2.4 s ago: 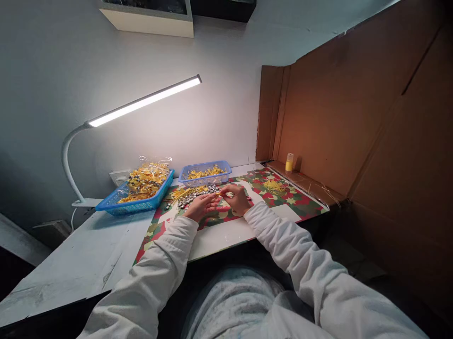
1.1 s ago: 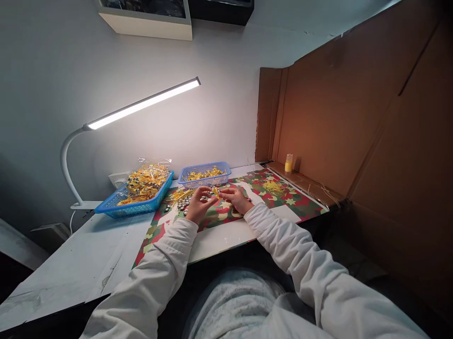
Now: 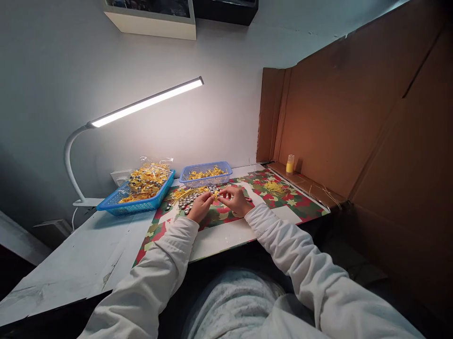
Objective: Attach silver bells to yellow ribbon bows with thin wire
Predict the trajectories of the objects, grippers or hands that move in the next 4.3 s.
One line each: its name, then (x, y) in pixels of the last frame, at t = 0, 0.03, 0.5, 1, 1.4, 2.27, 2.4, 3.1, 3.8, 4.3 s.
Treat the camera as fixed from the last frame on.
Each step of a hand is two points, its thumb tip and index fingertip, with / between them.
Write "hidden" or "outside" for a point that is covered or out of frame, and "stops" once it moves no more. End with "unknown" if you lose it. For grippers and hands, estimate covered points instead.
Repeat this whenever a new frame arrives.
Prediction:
left hand: (215, 197)/(211, 203) (215, 197)/(212, 203) (215, 197)/(211, 202) (214, 195)/(211, 187) (216, 196)/(214, 201) (213, 192)/(212, 192) (215, 191)/(213, 194) (219, 195)/(214, 193) (220, 197)/(216, 194) (220, 200)/(219, 196)
right hand: (216, 198)/(218, 197) (217, 197)/(218, 197) (223, 189)/(225, 196) (221, 190)/(221, 192) (223, 196)/(224, 198) (225, 192)/(223, 195) (224, 193)/(222, 196) (225, 192)/(227, 193) (220, 194)/(223, 196) (221, 196)/(224, 199)

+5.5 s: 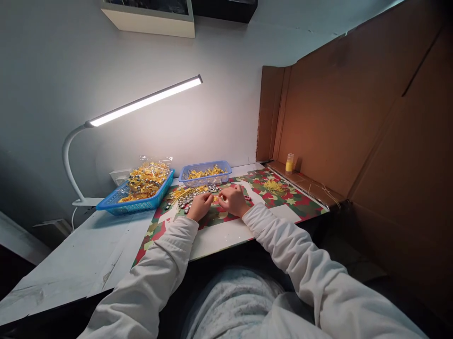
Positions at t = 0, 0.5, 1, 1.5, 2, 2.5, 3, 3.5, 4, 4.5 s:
left hand: (213, 197)/(207, 205) (195, 173)/(180, 168) (214, 199)/(214, 198) (198, 198)/(200, 197) (197, 196)/(199, 196) (203, 197)/(204, 201) (210, 190)/(210, 193) (214, 197)/(213, 200) (205, 188)/(207, 189) (213, 194)/(211, 195)
right hand: (218, 198)/(220, 199) (228, 191)/(226, 190) (234, 193)/(233, 196) (233, 201)/(235, 205) (209, 204)/(209, 204) (212, 193)/(212, 197) stops

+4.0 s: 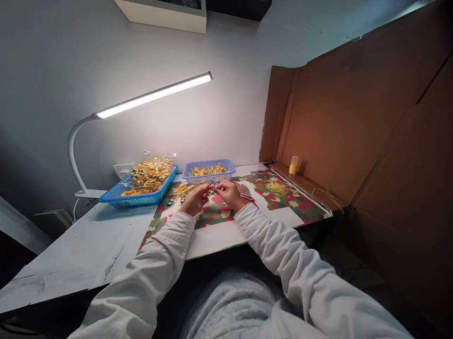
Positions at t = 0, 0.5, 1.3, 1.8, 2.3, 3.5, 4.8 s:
left hand: (208, 186)/(211, 186) (216, 192)/(214, 193) (209, 185)/(212, 187) (218, 194)/(217, 196) (216, 190)/(213, 194) (210, 194)/(208, 199) (211, 193)/(209, 196)

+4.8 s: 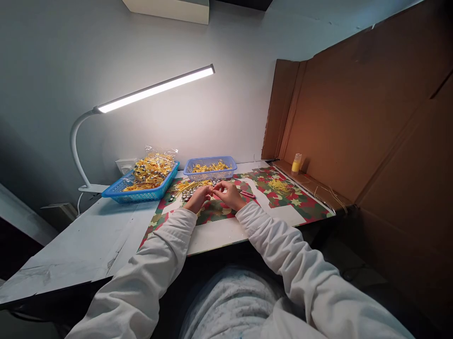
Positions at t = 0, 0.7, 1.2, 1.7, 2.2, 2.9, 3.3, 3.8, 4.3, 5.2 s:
thin wire: (213, 190) (213, 191) (214, 189) (214, 189) (213, 190) (214, 190) (210, 189) (208, 187) (206, 186) (204, 184)
left hand: (212, 190)/(210, 192) (212, 190)/(211, 192) (211, 187)/(207, 191) (214, 189)/(211, 192) (212, 189)/(210, 194) (214, 190)/(211, 193) (209, 188)/(207, 193) (207, 188)/(204, 192) (205, 188)/(203, 192) (205, 187)/(199, 190)
right hand: (213, 190)/(214, 191) (211, 190)/(215, 193) (214, 189)/(218, 191) (218, 186)/(218, 191) (218, 192)/(217, 195) (215, 191)/(216, 196) (219, 191)/(219, 196) (221, 191)/(220, 197) (221, 191)/(222, 196) (223, 187)/(222, 193)

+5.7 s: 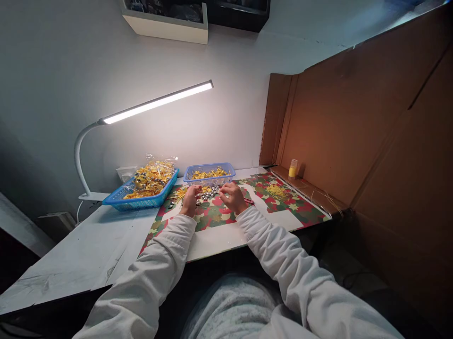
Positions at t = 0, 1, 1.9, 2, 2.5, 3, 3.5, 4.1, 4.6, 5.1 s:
thin wire: (200, 187) (211, 190) (211, 190) (212, 189) (214, 191) (214, 190) (214, 191) (207, 179) hidden hidden
small silver bell: hidden hidden (234, 194) (231, 188) (220, 191) (220, 190) (221, 190) hidden hidden hidden
left hand: (198, 188)/(200, 189) (212, 190)/(208, 197) (213, 189)/(211, 195) (214, 189)/(212, 195) (215, 190)/(213, 196) (215, 190)/(213, 197) (215, 190)/(214, 197) (208, 177)/(207, 185) (245, 208)/(238, 217) (250, 232)/(248, 240)
right hand: (220, 192)/(218, 198) (233, 187)/(230, 191) (237, 197)/(239, 194) (232, 192)/(233, 191) (221, 191)/(220, 192) (218, 192)/(220, 194) (222, 190)/(222, 193) (222, 192)/(221, 199) (221, 187)/(221, 193) unknown

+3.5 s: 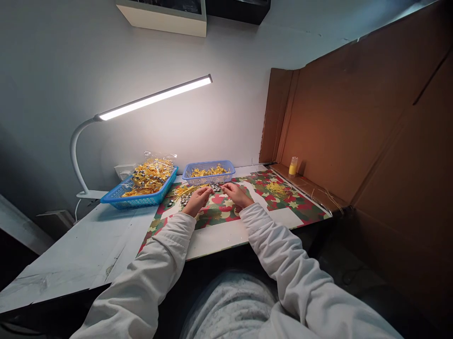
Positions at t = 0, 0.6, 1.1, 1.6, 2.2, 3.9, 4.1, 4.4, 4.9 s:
thin wire: (213, 188) (207, 176) hidden hidden hidden hidden hidden hidden hidden
yellow ribbon bow: hidden hidden hidden hidden hidden (187, 186) (191, 176) (220, 180) (222, 186)
left hand: (215, 188)/(213, 195) (208, 175)/(207, 182) (245, 206)/(238, 215) (250, 230)/(248, 237) (226, 166)/(224, 174) (185, 186)/(182, 188) (189, 175)/(188, 178) (217, 180)/(214, 181) (222, 188)/(217, 189)

